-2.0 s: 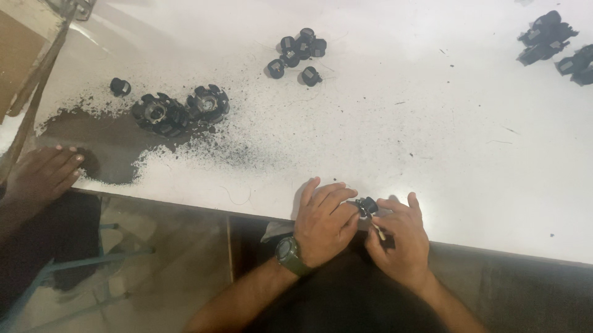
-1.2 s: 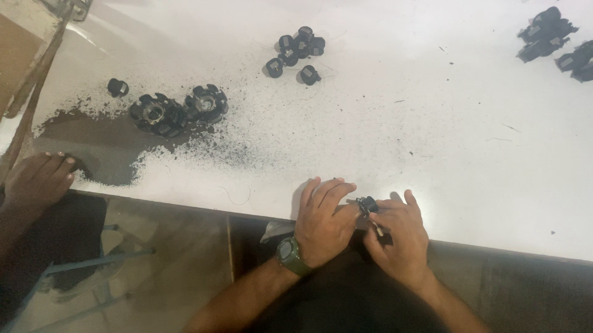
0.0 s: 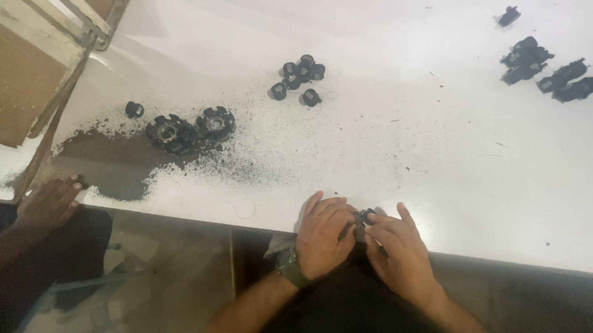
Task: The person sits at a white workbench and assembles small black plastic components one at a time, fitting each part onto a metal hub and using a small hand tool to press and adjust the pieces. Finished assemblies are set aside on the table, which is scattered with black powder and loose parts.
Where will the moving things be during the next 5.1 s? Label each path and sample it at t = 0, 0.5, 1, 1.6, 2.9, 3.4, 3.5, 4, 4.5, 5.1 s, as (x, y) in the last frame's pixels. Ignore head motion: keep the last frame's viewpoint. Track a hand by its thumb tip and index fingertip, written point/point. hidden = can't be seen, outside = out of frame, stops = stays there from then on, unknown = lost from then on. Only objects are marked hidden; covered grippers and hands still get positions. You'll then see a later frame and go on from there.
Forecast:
small blade with yellow taped grip: (376, 231) (380, 203) (378, 208) (377, 211) (375, 214) (376, 213) (380, 208) (385, 249) (386, 248) (434, 195)
small black plastic bobbin: (365, 217) (368, 219) (368, 220) (369, 224) (368, 227) (365, 227) (365, 226) (371, 228) (371, 226) hidden
left hand: (354, 223)/(353, 219) (352, 217)/(350, 212) (350, 228)/(350, 221) (352, 228)/(352, 222) (358, 226)/(357, 220) (349, 228)/(346, 225) (349, 227)/(345, 226) (361, 232)/(356, 229) (360, 232)/(356, 230) (327, 253)/(327, 248)
right hand: (368, 238)/(370, 229) (368, 233)/(376, 210) (365, 237)/(374, 215) (365, 241)/(372, 221) (364, 242)/(371, 223) (367, 241)/(371, 219) (368, 244)/(374, 217) (376, 244)/(383, 236) (377, 245)/(380, 235) (434, 201)/(442, 195)

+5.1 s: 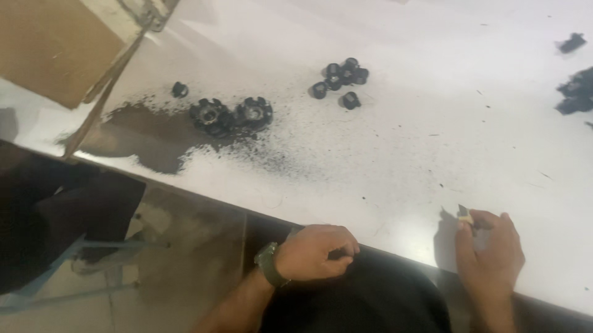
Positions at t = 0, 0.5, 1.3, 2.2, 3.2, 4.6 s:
small blade with yellow taped grip: (465, 217) (451, 217) (407, 224) (410, 218) (404, 252) (400, 257)
small black plastic bobbin: (180, 90) (179, 88) (370, 214) (393, 232) stops
left hand: (347, 257)/(348, 252) (180, 88)/(165, 82) (366, 220)/(372, 210) (378, 240)/(388, 222) (383, 242)/(380, 232) (384, 239)/(382, 236)
right hand: (464, 224)/(474, 218) (450, 225)/(459, 216) (415, 243)/(404, 230) (392, 245)/(404, 224) (398, 253)/(406, 243) (393, 251)/(399, 240)

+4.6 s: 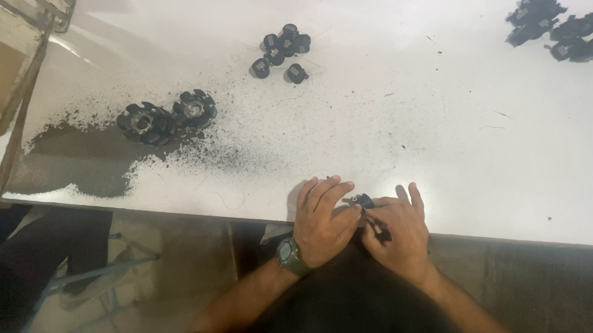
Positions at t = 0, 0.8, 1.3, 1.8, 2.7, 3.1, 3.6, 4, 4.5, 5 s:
small blade with yellow taped grip: (375, 227) (379, 229) (379, 224) (382, 185) (372, 195) (375, 195) (379, 225) (386, 231) (387, 229) (400, 187)
small black plastic bobbin: (362, 203) (362, 202) (362, 199) (361, 200) (359, 209) (358, 209) (367, 213) (371, 212) (371, 209) (382, 209)
left hand: (356, 212)/(354, 211) (352, 209)/(350, 211) (343, 213)/(339, 209) (346, 201)/(350, 178) (355, 218)/(355, 209) (345, 210)/(344, 204) (357, 218)/(351, 214) (359, 218)/(355, 216) (359, 218)/(355, 213) (344, 211)/(341, 208)
right hand: (368, 221)/(372, 210) (372, 221)/(373, 216) (371, 219)/(370, 210) (367, 216)/(375, 191) (361, 223)/(367, 200) (363, 221)/(368, 199) (372, 226)/(380, 215) (375, 225)/(381, 217) (379, 224)/(380, 215) (401, 205)/(395, 193)

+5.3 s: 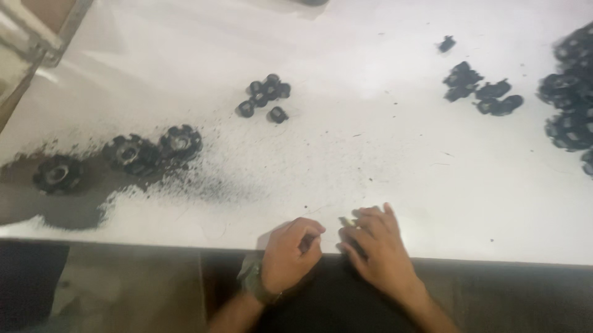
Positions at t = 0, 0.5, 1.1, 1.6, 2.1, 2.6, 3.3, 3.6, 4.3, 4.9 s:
small blade with yellow taped grip: (357, 220) (473, 179) (280, 257) (333, 230) (354, 218) (370, 225) (359, 229) (359, 232) (356, 243) (350, 246)
small black plastic bobbin: (347, 235) (439, 154) hidden hidden hidden (478, 110) stops
black stator with metal hub: (180, 143) (180, 143) (180, 143) (184, 137) (269, 185) (326, 229) (335, 230) stops
left hand: (315, 240)/(317, 232) (254, 227)/(255, 219) (199, 232)/(191, 216) (213, 148)/(160, 119) (284, 207)/(262, 154) (316, 256)/(322, 202) (344, 239)/(332, 227) (324, 230)/(314, 233) (332, 238)/(327, 227) (329, 234)/(327, 228)
right hand: (342, 248)/(343, 231) (447, 194)/(466, 179) (299, 300)/(281, 255) (337, 250)/(334, 228) (357, 228)/(356, 221) (368, 230)/(370, 223) (354, 229)/(362, 222) (351, 231)/(359, 223) (349, 242)/(356, 230) (342, 242)/(346, 231)

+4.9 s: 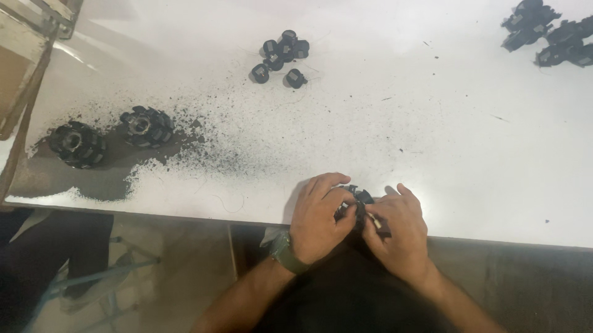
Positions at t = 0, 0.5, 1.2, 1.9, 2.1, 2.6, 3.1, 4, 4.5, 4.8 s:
small blade with yellow taped grip: (374, 221) (373, 217) (374, 214) (375, 213) (389, 199) (375, 204) (376, 205) (376, 204) (376, 204) (375, 220)
left hand: (351, 208)/(348, 202) (355, 211)/(351, 206) (350, 205)/(346, 202) (341, 193)/(336, 193) (318, 181)/(311, 171) (344, 200)/(337, 181) (327, 196)/(322, 178) (344, 202)/(346, 189) (342, 213)/(346, 202) (342, 201)/(344, 189)
right hand: (366, 217)/(370, 206) (367, 215)/(369, 203) (367, 215)/(370, 203) (368, 212)/(370, 200) (386, 200)/(391, 193) (369, 203)/(373, 194) (366, 205)/(371, 196) (369, 204)/(373, 194) (368, 203)/(372, 194) (367, 218)/(371, 210)

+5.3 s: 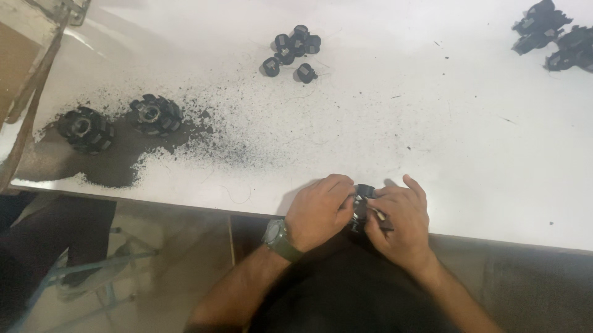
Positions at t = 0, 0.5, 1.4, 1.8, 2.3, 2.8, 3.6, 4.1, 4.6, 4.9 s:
small blade with yellow taped grip: (378, 214) (379, 213) (392, 203) (492, 170) (475, 171) (469, 172) (398, 211) (395, 208) (394, 223) (394, 221)
black stator with metal hub: (359, 207) (358, 206) (368, 202) (477, 165) (498, 165) stops
black stator with metal hub: (151, 113) (151, 113) (151, 113) (151, 113) (212, 132) (259, 151) (369, 207) stops
black stator with metal hub: (163, 120) (163, 120) (163, 120) (163, 120) (219, 141) (231, 146) (252, 155) stops
left hand: (351, 200)/(351, 190) (347, 200)/(350, 192) (328, 194)/(330, 192) (175, 137)/(116, 121) (211, 145)/(144, 117) (285, 169)/(249, 106) (376, 205)/(364, 204) (363, 215)/(361, 198) (369, 208)/(368, 199) (368, 204)/(369, 197)
right hand: (371, 212)/(373, 200) (371, 211)/(373, 199) (383, 204)/(385, 194) (488, 182)/(495, 176) (478, 186)/(483, 184) (472, 181)/(481, 178) (390, 207)/(396, 197) (386, 205)/(395, 194) (385, 220)/(392, 212) (384, 217)/(392, 208)

